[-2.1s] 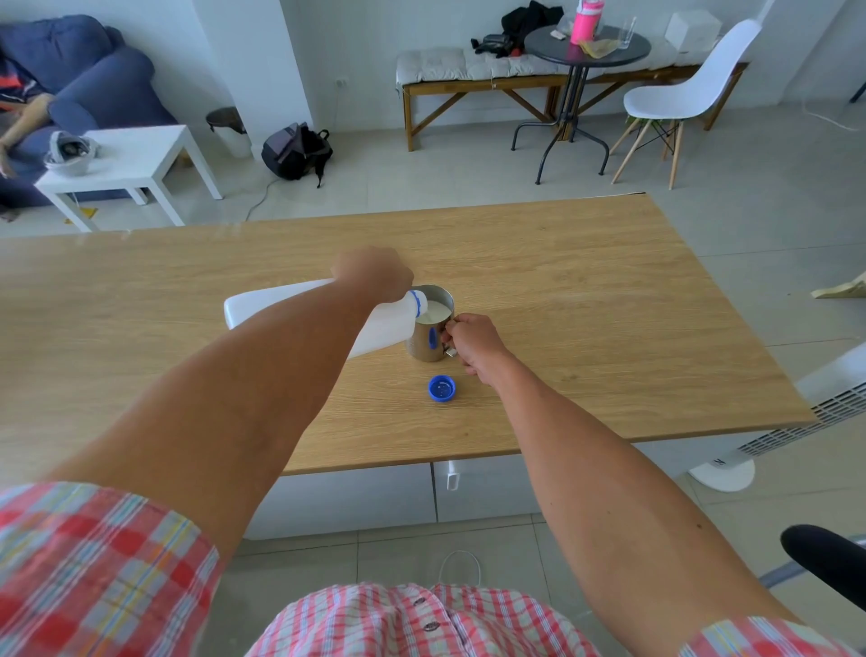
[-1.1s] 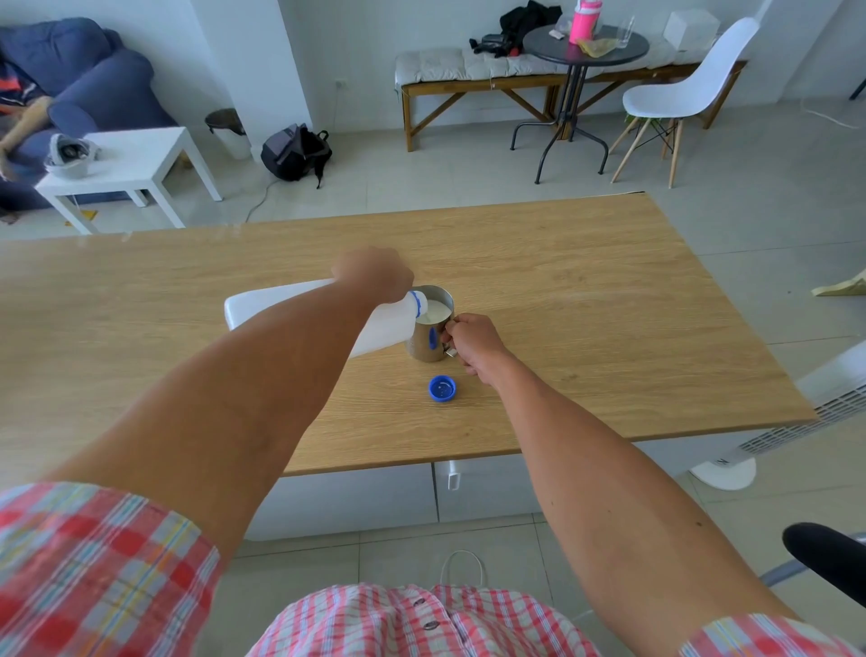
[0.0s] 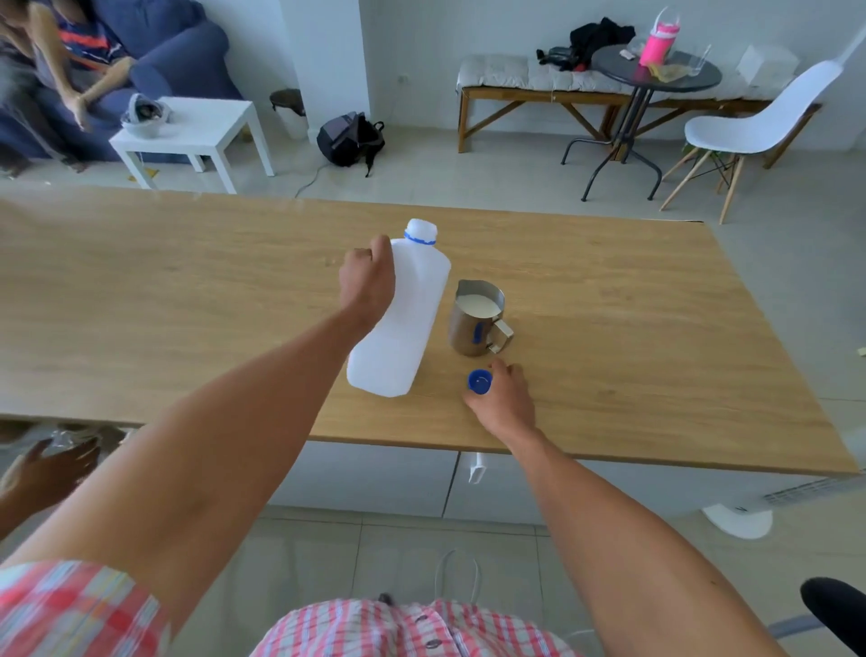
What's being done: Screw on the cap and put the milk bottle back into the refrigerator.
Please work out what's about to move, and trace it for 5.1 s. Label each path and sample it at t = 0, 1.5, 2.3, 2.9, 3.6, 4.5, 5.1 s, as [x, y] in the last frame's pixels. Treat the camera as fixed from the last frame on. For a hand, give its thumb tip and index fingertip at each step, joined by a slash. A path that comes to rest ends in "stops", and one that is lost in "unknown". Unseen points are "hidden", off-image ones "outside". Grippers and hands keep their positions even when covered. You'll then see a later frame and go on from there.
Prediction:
white plastic milk bottle: [401, 314] [408, 316] [411, 315] [408, 316] [410, 315] [347, 395] outside
blue bottle cap: [479, 382] [397, 250] [393, 244] [395, 245] [410, 252] [316, 322] outside
left hand: [380, 246]/[375, 272] [365, 293]/[370, 310] [359, 293]/[379, 310] [363, 291]/[375, 310] [375, 275]/[382, 318] [299, 370]/[280, 418] outside
right hand: [465, 391]/[487, 369] [410, 267]/[401, 249] [377, 238]/[429, 254] [367, 238]/[429, 261] [438, 327]/[413, 329] [384, 400]/[358, 415] outside

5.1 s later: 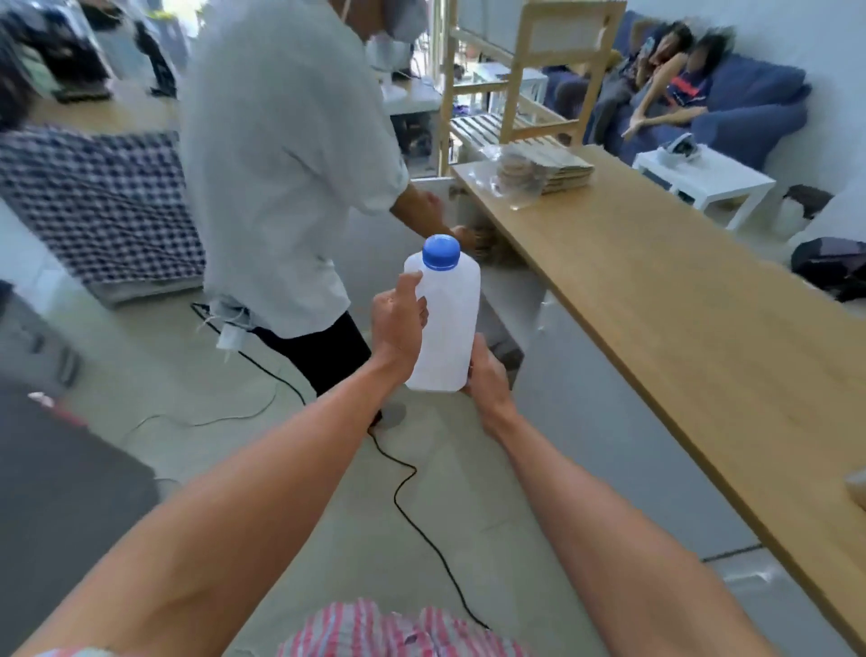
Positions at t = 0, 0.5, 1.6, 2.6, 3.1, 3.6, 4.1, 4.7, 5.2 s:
white plastic milk bottle: [442, 321] [26, 377] outside outside outside outside outside [11, 410] [5, 418]
blue bottle cap: [441, 251] outside outside outside outside outside outside outside outside
grey lower refrigerator door: [68, 515] [68, 515] [68, 515] outside outside outside outside outside outside
left hand: [419, 274]/[408, 305] outside outside outside outside outside outside outside/[18, 418] outside
right hand: [469, 335]/[446, 353] [125, 361]/[102, 388] outside outside outside outside outside outside outside

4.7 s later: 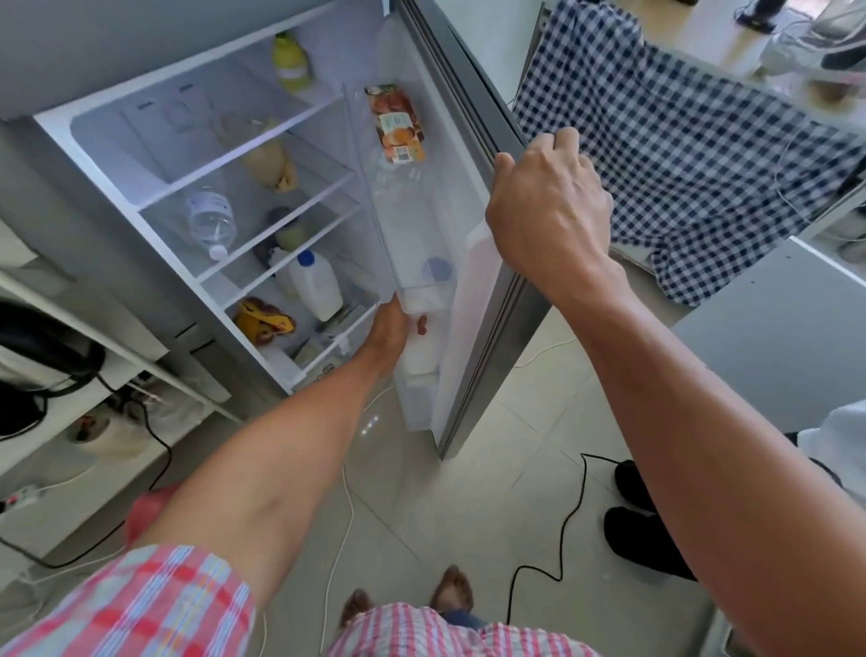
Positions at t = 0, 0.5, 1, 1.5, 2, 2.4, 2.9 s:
grey lower refrigerator door: [480, 271] [467, 286] [360, 305] [318, 268] [348, 235] [346, 224] [336, 219]
left hand: [405, 304]/[420, 324] [371, 268]/[385, 275] [255, 229]/[290, 242] [104, 196]/[142, 211] [211, 201]/[141, 155] [167, 176]/[98, 131] [155, 176]/[87, 122]
right hand: [513, 143]/[536, 155] [508, 155]/[526, 160] [366, 182]/[369, 212] [229, 172]/[265, 125] [268, 168]/[225, 97] [255, 168]/[199, 88] [251, 171]/[189, 87]

